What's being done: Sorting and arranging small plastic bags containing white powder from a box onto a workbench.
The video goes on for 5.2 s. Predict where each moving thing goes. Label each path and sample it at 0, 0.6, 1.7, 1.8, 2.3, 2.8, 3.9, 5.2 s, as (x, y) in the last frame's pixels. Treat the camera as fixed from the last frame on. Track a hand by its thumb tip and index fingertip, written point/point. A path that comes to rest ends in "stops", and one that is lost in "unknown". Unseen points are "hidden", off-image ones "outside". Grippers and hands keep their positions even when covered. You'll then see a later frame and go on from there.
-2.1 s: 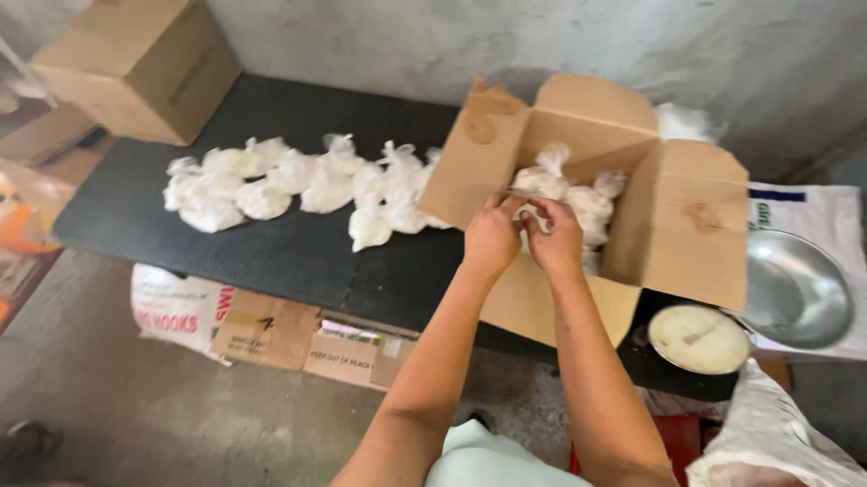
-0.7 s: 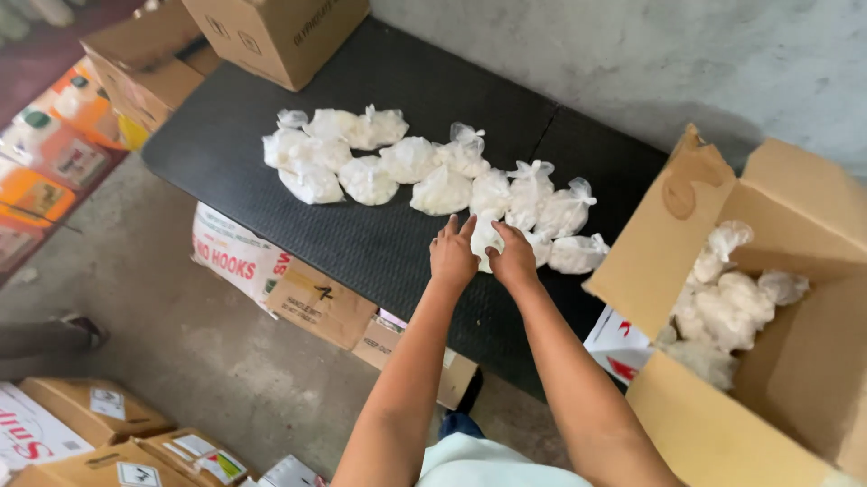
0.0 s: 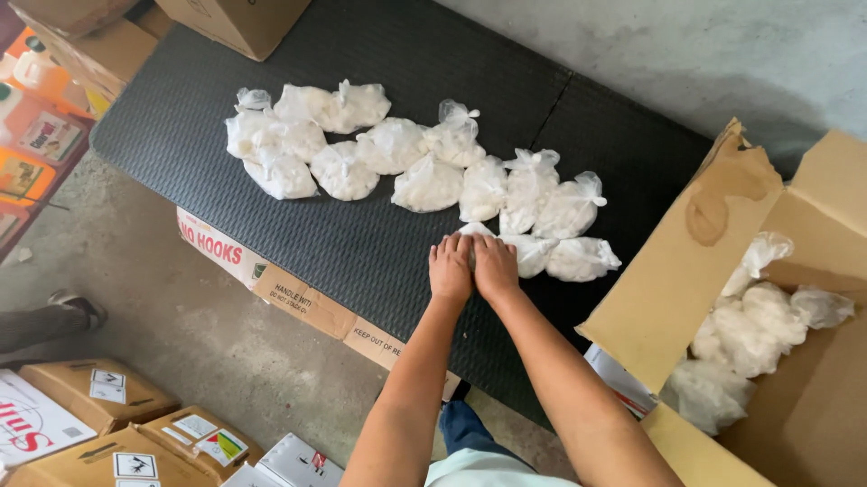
small plastic bag of white powder: (473, 241) (442, 296) (441, 303) (456, 313) (534, 413) outside (740, 312) (803, 401)
left hand: (466, 259)/(467, 236) (435, 309)/(432, 290) (410, 304)/(413, 303) (422, 317)/(427, 314) (505, 422)/(511, 423) outside (732, 285)/(736, 285) (826, 420)/(861, 394)
right hand: (477, 249)/(475, 236) (446, 314)/(446, 285) (465, 304)/(460, 292) (482, 321)/(480, 307) (576, 418)/(579, 406) outside (785, 330)/(797, 315) (780, 409)/(812, 380)

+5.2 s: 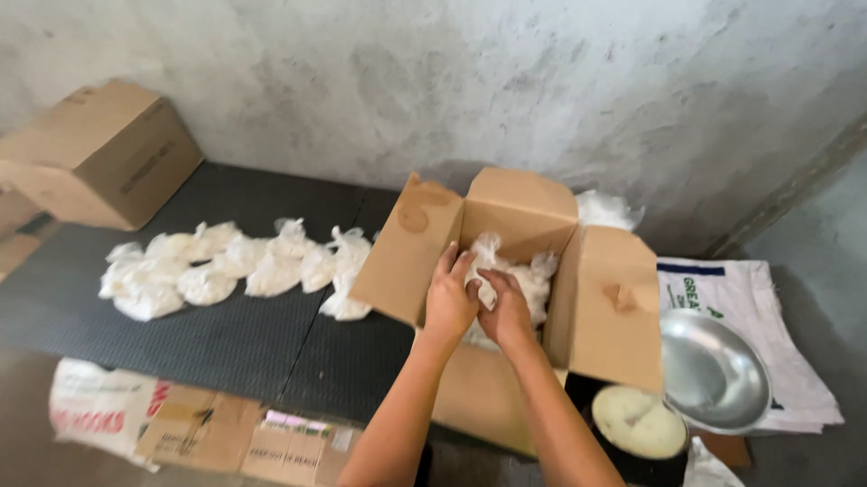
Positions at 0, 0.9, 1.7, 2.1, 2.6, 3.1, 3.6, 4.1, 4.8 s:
small plastic bag of white powder: (149, 302) (149, 302) (149, 302) (149, 302) (149, 302) (152, 295) (183, 316) (168, 333) (208, 328)
left hand: (474, 282)/(472, 254) (364, 332)/(326, 303) (222, 348)/(181, 329) (164, 324)/(117, 318) (130, 322)/(87, 318) (126, 302)/(107, 292) (154, 322)/(155, 303) (121, 343)/(111, 304) (155, 327)/(158, 315)
right hand: (475, 298)/(480, 270) (365, 332)/(377, 294) (226, 350)/(219, 317) (165, 326)/(153, 295) (126, 323)/(116, 297) (125, 301)/(117, 278) (152, 299)/(152, 294) (155, 332)/(148, 324) (194, 324)/(186, 314)

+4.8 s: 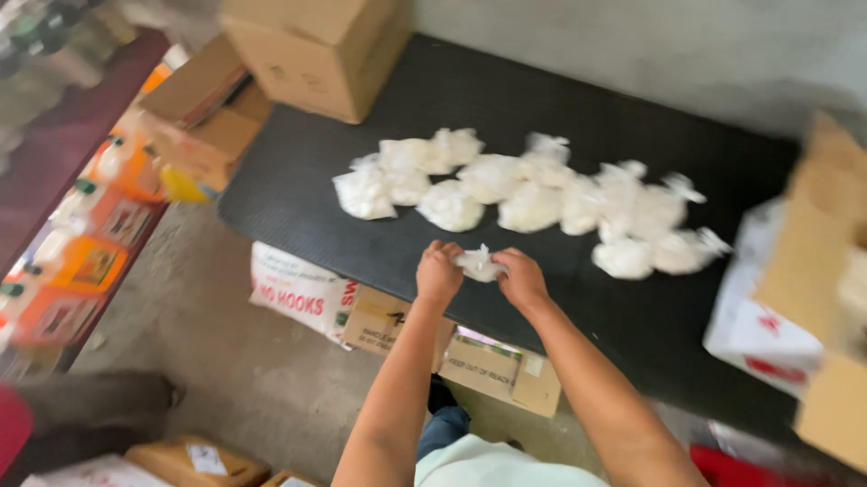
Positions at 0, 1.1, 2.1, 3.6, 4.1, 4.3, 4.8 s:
small plastic bag of white powder: (478, 265) (763, 371) outside hidden hidden hidden hidden
left hand: (457, 267)/(462, 255) (787, 407)/(801, 393) outside (836, 321)/(860, 295) (695, 282)/(701, 261) (643, 257)/(642, 236) (536, 236)/(524, 218)
right hand: (500, 272)/(492, 259) (834, 447)/(847, 429) outside (831, 314)/(864, 287) (700, 282)/(706, 253) (642, 256)/(643, 229) (534, 235)/(526, 213)

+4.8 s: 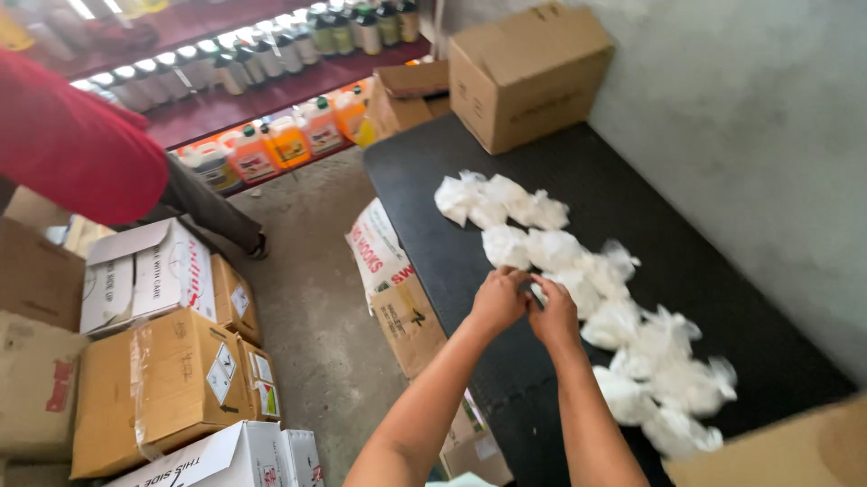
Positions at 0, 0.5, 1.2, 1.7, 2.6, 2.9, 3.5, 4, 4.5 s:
small plastic bag of white powder: (505, 246) (505, 246) (497, 235) (494, 300) (509, 460) outside outside outside outside
left hand: (525, 294)/(527, 274) (507, 256)/(512, 227) (497, 266)/(503, 256) (487, 332)/(496, 321) (498, 452)/(509, 449) outside outside outside outside
right hand: (528, 295)/(534, 274) (507, 257)/(515, 228) (506, 257)/(503, 236) (500, 320)/(498, 312) (532, 459)/(529, 444) outside outside outside outside

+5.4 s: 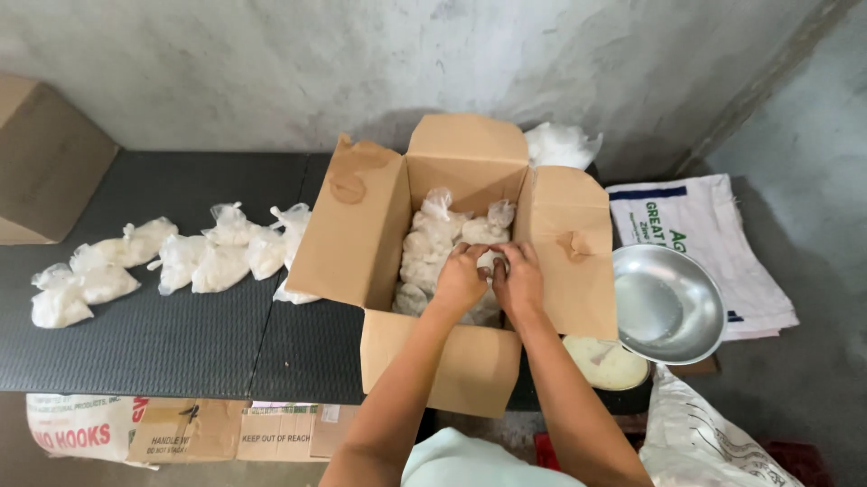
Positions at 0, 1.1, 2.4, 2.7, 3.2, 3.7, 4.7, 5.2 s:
small plastic bag of white powder: (58, 303) (58, 303) (58, 303) (58, 303) (61, 300) (83, 325) (155, 334) (233, 344)
left hand: (484, 272)/(486, 247) (325, 367)/(314, 343) outside outside (31, 318)/(5, 293) (42, 332)/(37, 325) (105, 341)/(98, 338) (194, 362)/(184, 359)
right hand: (499, 260)/(493, 248) (329, 362)/(318, 341) outside outside (26, 316)/(7, 286) (45, 335)/(36, 320) (131, 345)/(124, 322) (219, 362)/(221, 339)

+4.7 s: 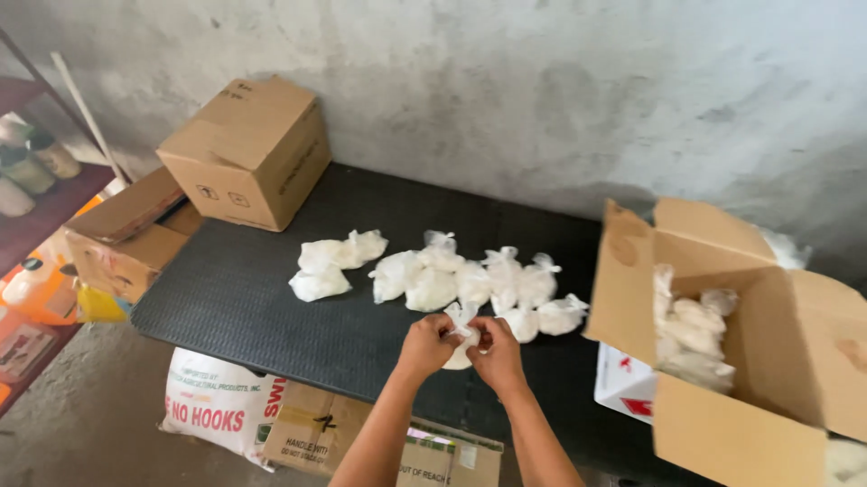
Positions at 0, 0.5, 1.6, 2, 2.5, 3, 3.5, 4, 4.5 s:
small plastic bag of white powder: (461, 341) (597, 378) (728, 333) (702, 348) (721, 333) hidden hidden hidden hidden
left hand: (460, 338)/(450, 334) (614, 387)/(597, 381) (726, 333)/(720, 324) (700, 339)/(697, 326) (710, 334)/(723, 308) (661, 358)/(669, 325) (556, 353)/(548, 321) (475, 369)/(458, 337) (300, 358)/(287, 332)
right hand: (470, 348)/(472, 325) (610, 393)/(624, 372) (737, 344)/(750, 327) (713, 354)/(717, 323) (715, 337)/(737, 308) (666, 361)/(694, 329) (563, 357)/(577, 322) (477, 370)/(477, 335) (306, 363)/(299, 331)

